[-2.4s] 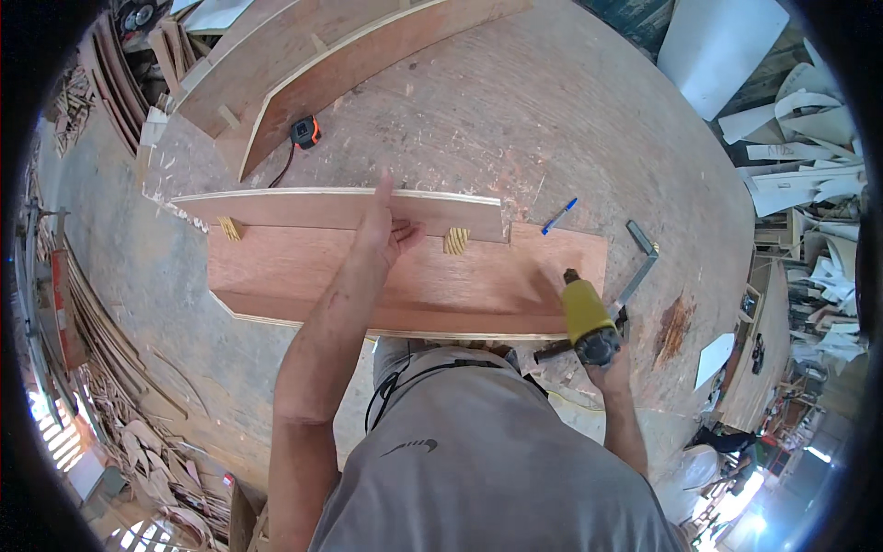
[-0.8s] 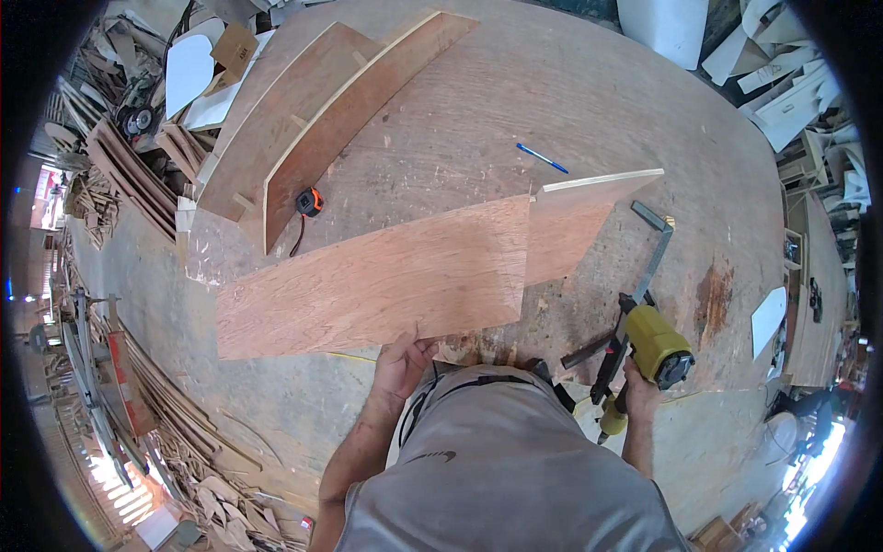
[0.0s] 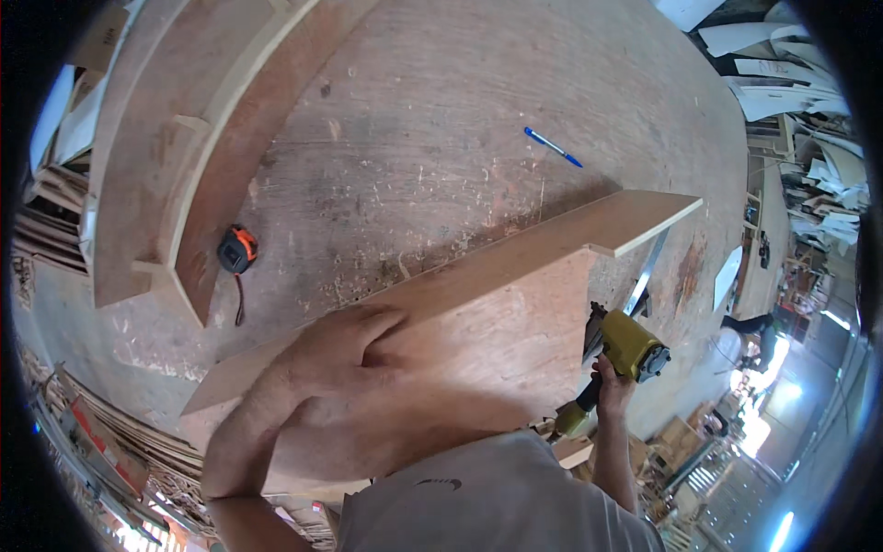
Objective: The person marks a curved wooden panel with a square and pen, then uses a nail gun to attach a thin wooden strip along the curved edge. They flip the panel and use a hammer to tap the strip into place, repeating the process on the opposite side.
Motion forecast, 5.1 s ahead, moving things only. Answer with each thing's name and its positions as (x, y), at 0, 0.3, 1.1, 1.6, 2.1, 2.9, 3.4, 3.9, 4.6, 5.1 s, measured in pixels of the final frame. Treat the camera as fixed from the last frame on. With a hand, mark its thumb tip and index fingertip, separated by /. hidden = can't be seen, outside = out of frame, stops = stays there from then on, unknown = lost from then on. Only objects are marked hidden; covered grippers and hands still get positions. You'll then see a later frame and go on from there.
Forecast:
notched plywood panel assembly: (441, 338) (443, 318) (441, 324) (405, 331) (431, 254) (468, 279) stops
yellow-green nail gun: (621, 353) (619, 352) (625, 323) (640, 310) (640, 310) (643, 317) (674, 383) (660, 368) (659, 363) (661, 380)
left hand: (398, 374)/(399, 312) (425, 341)/(425, 292) (300, 327)/(288, 309) (161, 382)/(186, 387) (192, 410)/(195, 381) (515, 391)/(516, 371) (588, 357)/(596, 328) (569, 354)/(571, 322) (571, 357)/(572, 322) (575, 363)/(581, 326)
right hand: (603, 356)/(610, 351) (599, 353)/(604, 346) (633, 316)/(630, 314) (575, 262)/(542, 277) (567, 256)/(546, 244) (629, 318)/(633, 317) (639, 421)/(645, 400) (632, 410)/(637, 387) (638, 403)/(642, 377) (634, 411)/(640, 385)

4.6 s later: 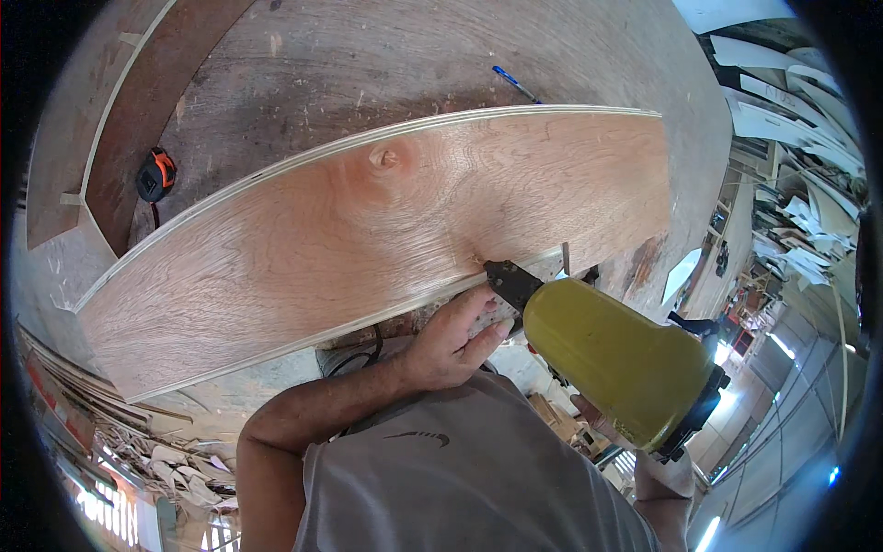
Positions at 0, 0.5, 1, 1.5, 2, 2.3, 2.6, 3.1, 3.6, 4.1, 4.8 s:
yellow-green nail gun: (607, 359) (606, 378) (590, 382) (590, 377) (600, 394) (604, 410) (562, 429) (509, 398) (506, 392) stops
left hand: (503, 332)/(509, 291) (507, 340)/(519, 299) (491, 340)/(496, 300) (489, 337)/(494, 296) (487, 355)/(495, 311) (463, 351)/(480, 313) (461, 338)/(489, 297) (428, 317)/(448, 264) (428, 323)/(440, 269) stops
right hand: (576, 397)/(584, 368) (570, 406)/(580, 377) (564, 414)/(573, 383) (562, 413)/(571, 382) (564, 422)/(567, 400) (554, 428)/(571, 385) (504, 428)/(517, 381) (445, 402)/(446, 356) (443, 398)/(438, 358) (439, 395)/(435, 353) (441, 395)/(435, 352)

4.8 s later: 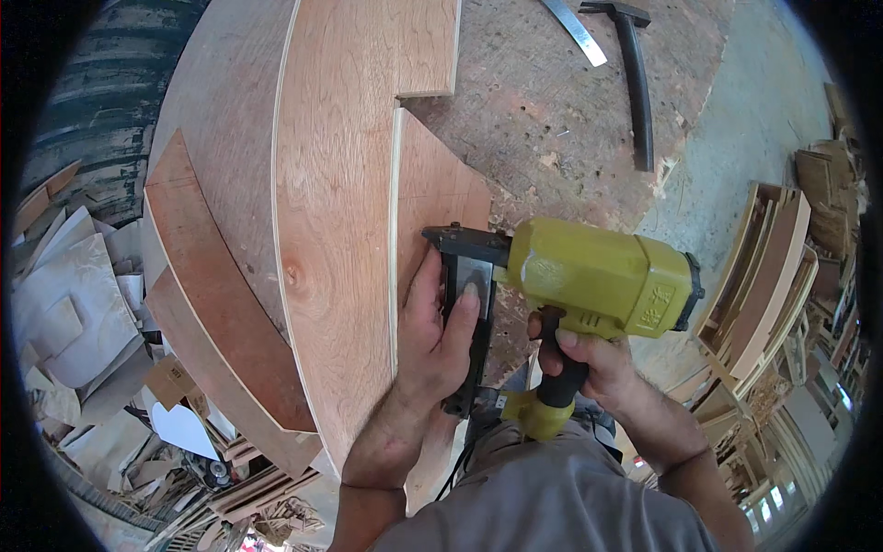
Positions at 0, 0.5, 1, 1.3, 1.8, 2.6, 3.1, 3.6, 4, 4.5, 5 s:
yellow-green nail gun: (568, 293) (558, 308) (554, 308) (560, 305) (555, 297) (548, 291) (546, 293) (547, 290) (546, 286) (548, 292) (547, 280)
left hand: (473, 294)/(444, 243) (464, 311)/(436, 260) (461, 310)/(434, 259) (463, 314)/(434, 262) (469, 307)/(441, 261) (460, 307)/(431, 259) (460, 308)/(432, 261) (455, 304)/(426, 259) (454, 301)/(428, 256) stops
right hand: (568, 342)/(545, 297) (557, 362)/(533, 312) (552, 358)/(531, 315) (556, 358)/(532, 312) (560, 344)/(531, 302) (556, 340)/(526, 303) (553, 341)/(526, 303) (555, 338)/(526, 300) (553, 335)/(527, 297) (557, 341)/(528, 303) (558, 323)/(528, 286)

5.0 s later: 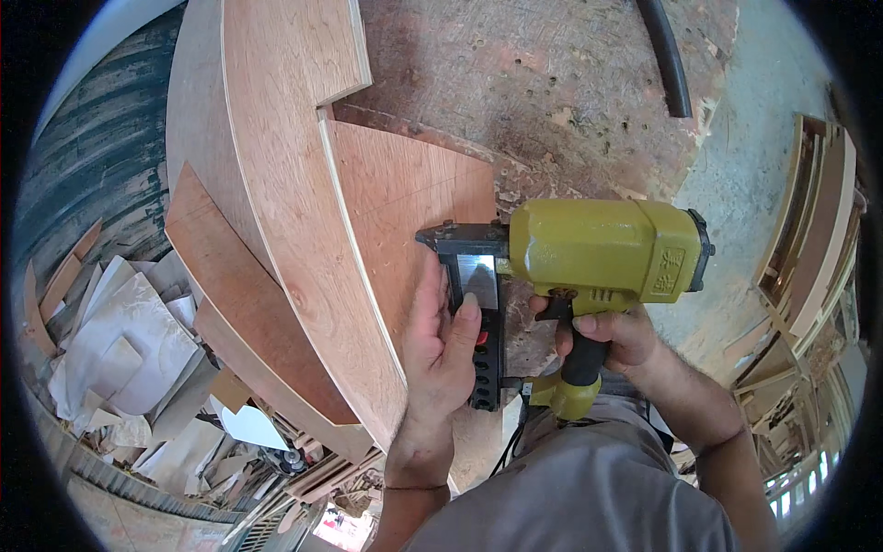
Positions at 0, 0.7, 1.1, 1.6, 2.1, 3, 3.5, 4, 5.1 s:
yellow-green nail gun: (573, 269) (571, 265) (571, 266) (571, 264) (571, 265) (569, 286) (596, 300) (766, 432) (194, 296)
left hand: (470, 304)/(433, 250) (472, 303)/(434, 246) (472, 304)/(434, 247) (473, 299)/(430, 244) (473, 301)/(430, 245) (481, 313)/(445, 261) (493, 315)/(460, 259) (291, 265)/(292, 250) (403, 291)/(393, 224)
right hand: (584, 324)/(552, 274) (582, 319)/(553, 270) (583, 324)/(552, 272) (582, 321)/(552, 270) (585, 320)/(556, 276) (578, 343)/(553, 292) (594, 355)/(574, 293) (699, 511)/(794, 353) (191, 447)/(259, 258)

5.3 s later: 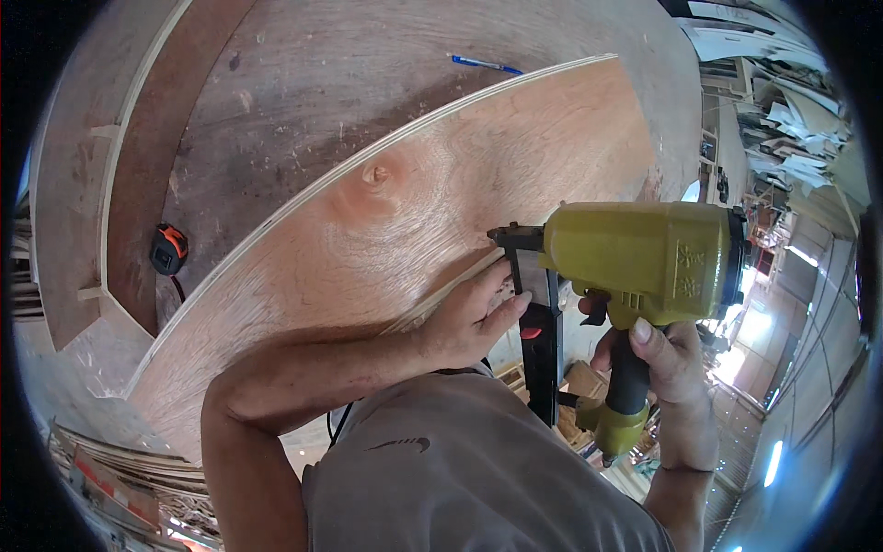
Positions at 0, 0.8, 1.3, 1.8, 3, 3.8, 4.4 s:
notched plywood panel assembly: (400, 228) (400, 228) (400, 228) (400, 228) (400, 228) (400, 228) (397, 196)
yellow-green nail gun: (621, 280) (587, 271) (586, 264) (560, 284) (539, 313) (616, 340) (638, 281)
left hand: (525, 301)/(536, 269) (529, 299)/(536, 266) (531, 297)/(541, 264) (522, 308)/(528, 267) (526, 320)/(528, 283) (393, 272)/(386, 227) (329, 212)/(285, 177)
right hand: (638, 326)/(607, 285) (632, 321)/(609, 287) (636, 321)/(614, 286) (617, 356)/(610, 297) (601, 371)/(609, 304) (630, 327)/(618, 323) (570, 246)/(586, 243)

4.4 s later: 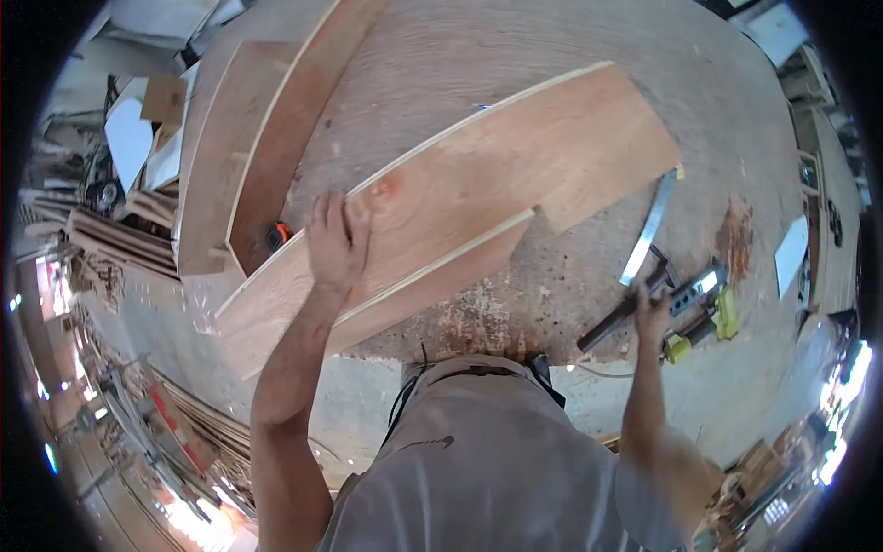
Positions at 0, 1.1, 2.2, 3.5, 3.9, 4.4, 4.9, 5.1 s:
notched plywood panel assembly: (435, 221) (415, 245) (421, 244) (432, 234) (432, 232) (442, 232) (324, 237) (353, 264)
dark claw hammer: (624, 306) (537, 250) (575, 239) (520, 284) (520, 315) (488, 317) (491, 304) (568, 331)
left hand: (365, 221)/(339, 197) (396, 233)/(370, 198) (389, 236)/(367, 200) (375, 213)/(352, 193) (342, 190)/(354, 204) (349, 227)/(367, 252) (334, 343)/(323, 326) (358, 356)/(350, 347)
right hand: (643, 290)/(664, 289) (514, 273)/(523, 258) (536, 286)/(535, 253) (478, 301)/(504, 289) (483, 312)/(490, 318) (453, 307)/(461, 301) (485, 279)/(475, 282) (574, 308)/(565, 320)

